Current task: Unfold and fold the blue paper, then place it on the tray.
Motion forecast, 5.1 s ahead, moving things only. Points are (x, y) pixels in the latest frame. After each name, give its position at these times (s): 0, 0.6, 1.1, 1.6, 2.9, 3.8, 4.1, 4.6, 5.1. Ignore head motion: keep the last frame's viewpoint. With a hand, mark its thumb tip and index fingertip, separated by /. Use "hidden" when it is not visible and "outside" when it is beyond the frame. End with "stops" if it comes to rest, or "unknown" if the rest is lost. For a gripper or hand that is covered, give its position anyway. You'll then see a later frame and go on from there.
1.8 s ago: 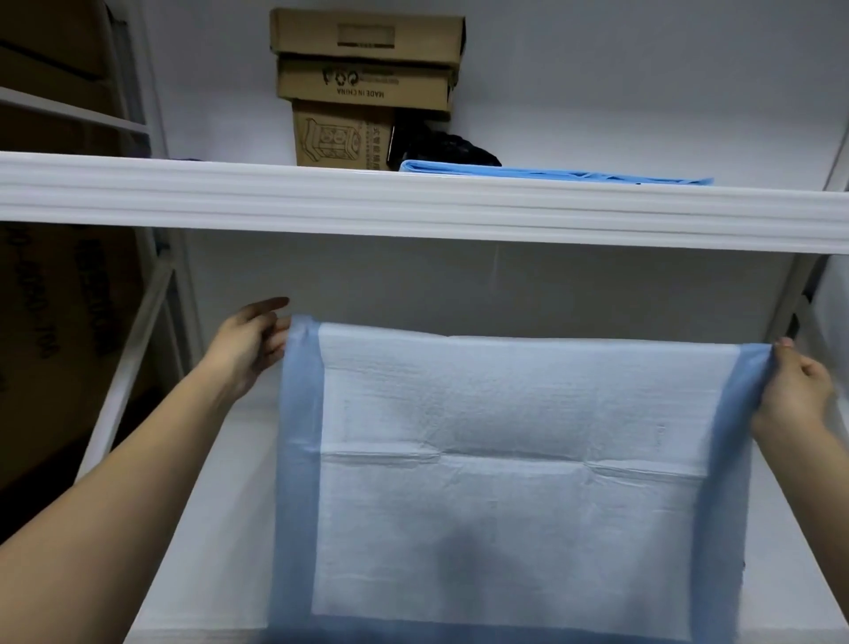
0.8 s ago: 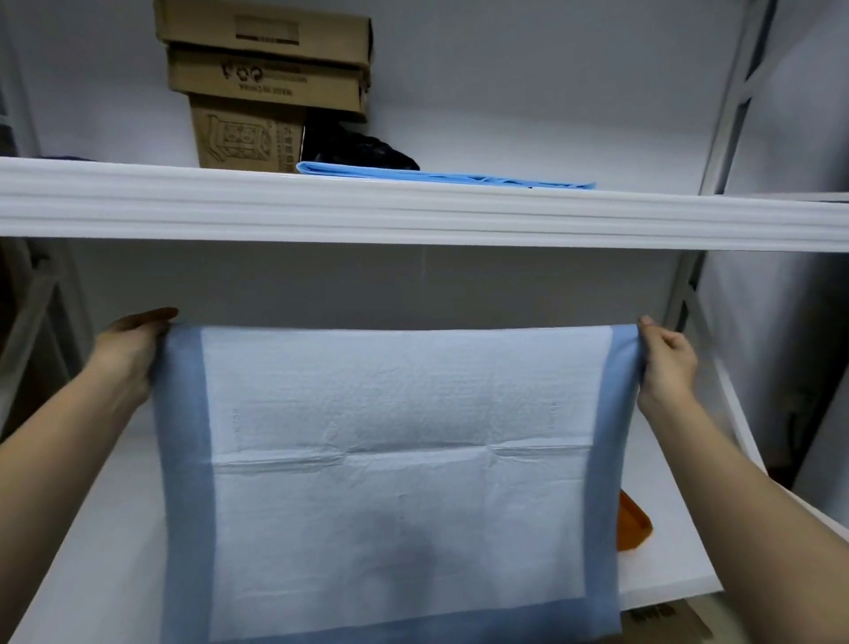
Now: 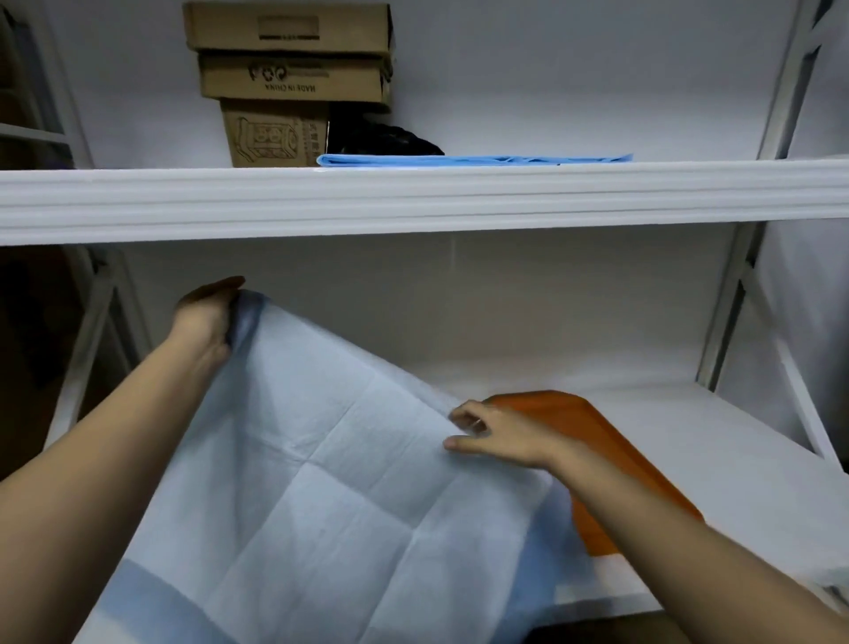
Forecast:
blue and white paper pad: (338, 511) (317, 515) (416, 493) (429, 497) (388, 490) (469, 476) (481, 467) (486, 466) (489, 473)
left hand: (242, 284)/(246, 272) (226, 279)/(231, 270) (215, 304)/(205, 295) (392, 351)/(358, 359) (412, 310)/(384, 316) (264, 290)/(275, 311) (285, 335)/(273, 320) (286, 326)/(272, 308) (284, 336)/(270, 329)
right hand: (442, 450)/(448, 419) (412, 414)/(412, 410) (437, 347)/(442, 353) (473, 334)/(493, 344) (424, 318)/(429, 343) (499, 293)/(529, 324) (503, 290)/(532, 319) (516, 293)/(540, 322) (514, 291)/(538, 322)

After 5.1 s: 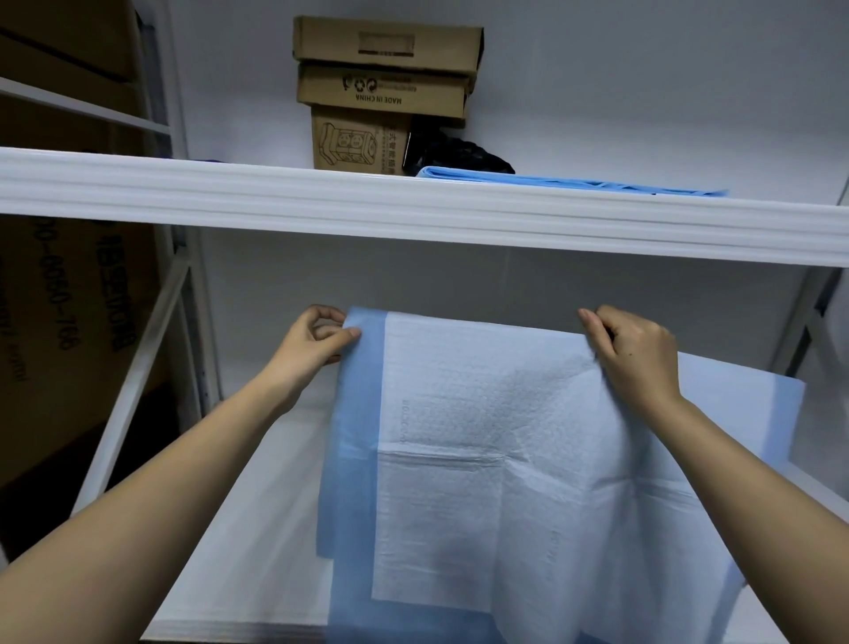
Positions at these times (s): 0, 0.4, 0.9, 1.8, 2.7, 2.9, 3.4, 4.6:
blue and white paper pad: (547, 485) (547, 485) (548, 485) (543, 468) (531, 469) (522, 469) (524, 474) (415, 532)
left hand: (357, 327)/(346, 319) (354, 328)/(340, 316) (363, 326)/(365, 333) (331, 269)/(337, 268) (323, 303)/(325, 299) (304, 287)/(309, 292) (316, 291)/(320, 284) (395, 304)/(362, 301)
right hand: (588, 309)/(609, 342) (584, 308)/(606, 343) (584, 309)/(605, 343) (552, 310)/(567, 326) (557, 314)/(572, 330) (559, 314)/(574, 330) (548, 311)/(571, 327) (588, 442)/(605, 443)

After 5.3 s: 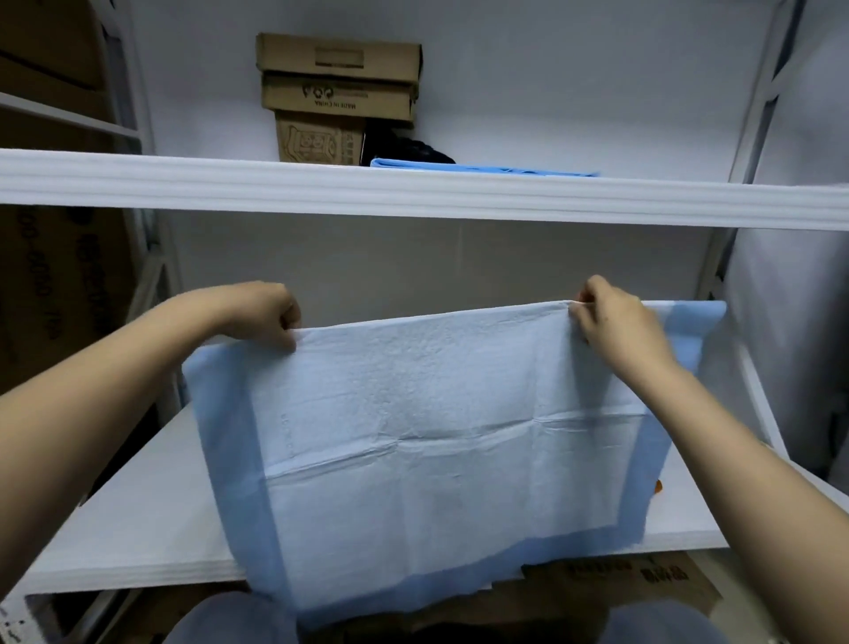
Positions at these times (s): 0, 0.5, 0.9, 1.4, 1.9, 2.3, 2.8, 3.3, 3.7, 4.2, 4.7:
blue and white paper pad: (444, 449) (456, 446) (437, 454) (428, 447) (433, 460) (447, 457) (439, 462) (441, 459) (443, 455) (438, 457) (393, 449)
left hand: (291, 343)/(285, 343) (334, 342)/(342, 342) (350, 377)/(353, 375) (365, 400)/(349, 374) (370, 430)/(358, 412) (407, 424)/(391, 402) (555, 544)/(551, 484) (557, 532)/(545, 475) (566, 463)/(557, 440) (557, 462)/(555, 445) (428, 446)/(438, 452)
right hand: (577, 300)/(583, 306) (549, 327)/(532, 325) (513, 371)/(503, 367) (478, 399)/(481, 371) (472, 433)/(484, 418) (547, 455)/(555, 446) (629, 490)/(653, 490) (616, 480)/(615, 484) (605, 431)/(604, 434) (560, 434)/(548, 432) (475, 399)/(471, 405)

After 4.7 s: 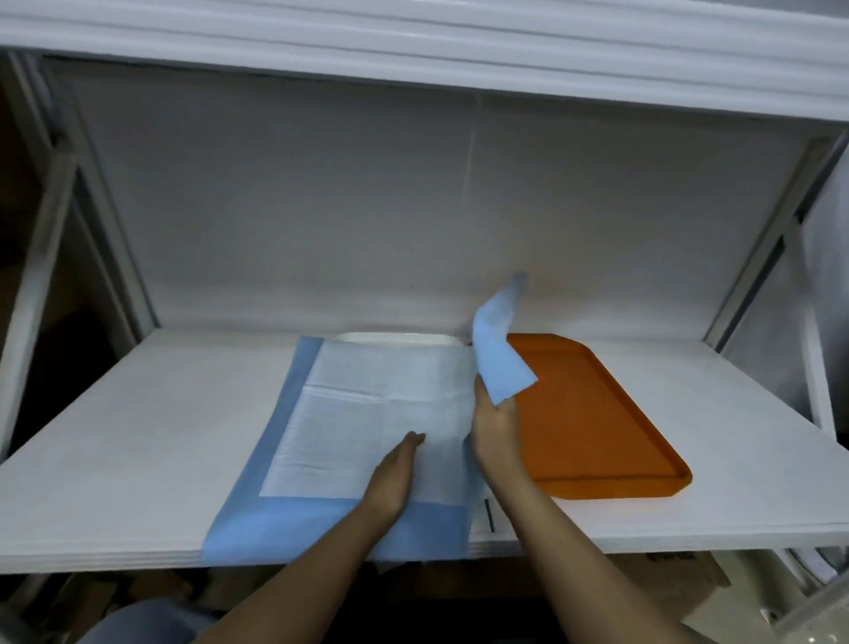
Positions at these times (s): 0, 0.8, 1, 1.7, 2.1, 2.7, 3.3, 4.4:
blue and white paper pad: (365, 432) (343, 441) (328, 440) (324, 441) (320, 444) (329, 443) (331, 446) (354, 447)
left hand: (410, 429)/(424, 431) (264, 464)/(280, 460) (244, 453)/(260, 442) (223, 484)/(216, 452) (217, 483)/(212, 454) (285, 454)/(267, 433) (252, 449)/(244, 463) (284, 467)/(277, 479)
right hand: (474, 377)/(468, 380) (309, 541)/(286, 498) (328, 583)/(310, 543) (402, 577)/(379, 528) (388, 562)/(384, 531) (375, 476)/(404, 454) (409, 422)/(393, 432) (425, 445)/(420, 453)

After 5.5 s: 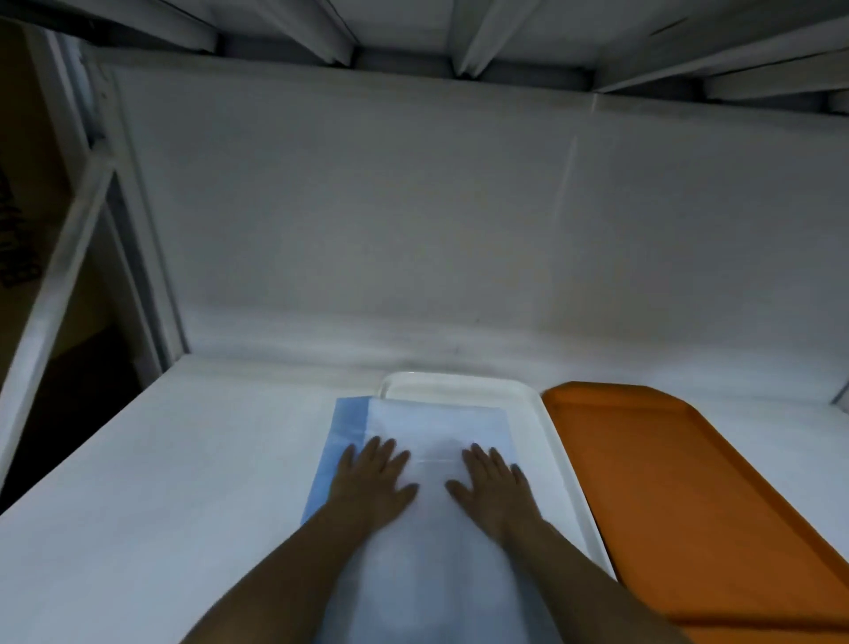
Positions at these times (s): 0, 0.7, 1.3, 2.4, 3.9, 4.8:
blue and white paper pad: (427, 518) (422, 529) (543, 527) (682, 512) (659, 479) (649, 484)
left hand: (424, 479)/(407, 443) (351, 469)/(338, 475) (437, 432)/(439, 421) (613, 464)/(594, 434) (659, 439)/(607, 400) (612, 428)/(591, 404)
right hand: (446, 474)/(466, 442) (506, 481)/(507, 482) (658, 455)/(650, 420) (758, 471)/(737, 434) (656, 421)/(658, 404) (674, 426)/(671, 417)

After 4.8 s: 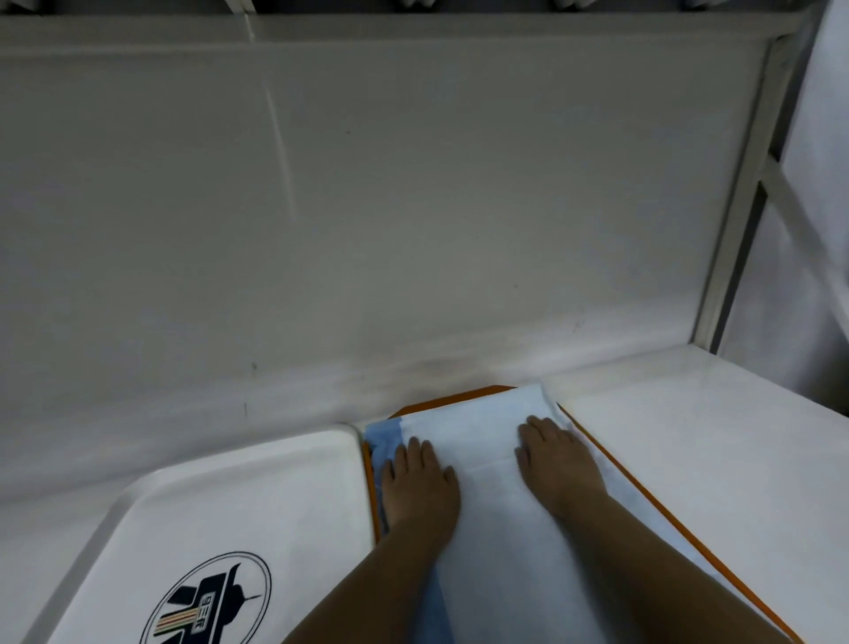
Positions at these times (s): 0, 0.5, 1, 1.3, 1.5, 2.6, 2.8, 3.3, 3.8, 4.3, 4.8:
blue and white paper pad: (504, 524) (541, 592) (549, 613) (557, 616) (555, 602) (553, 592) (558, 597) (559, 588) (551, 582) (536, 566) (540, 553)
left hand: (446, 462)/(422, 433) (485, 596)/(430, 542) outside outside outside outside outside outside/(578, 643) outside/(560, 643) outside/(546, 642) outside
right hand: (516, 436)/(520, 419) (588, 578)/(599, 523) outside outside outside outside/(767, 614) outside/(789, 606) outside outside outside/(673, 609) outside/(808, 634)

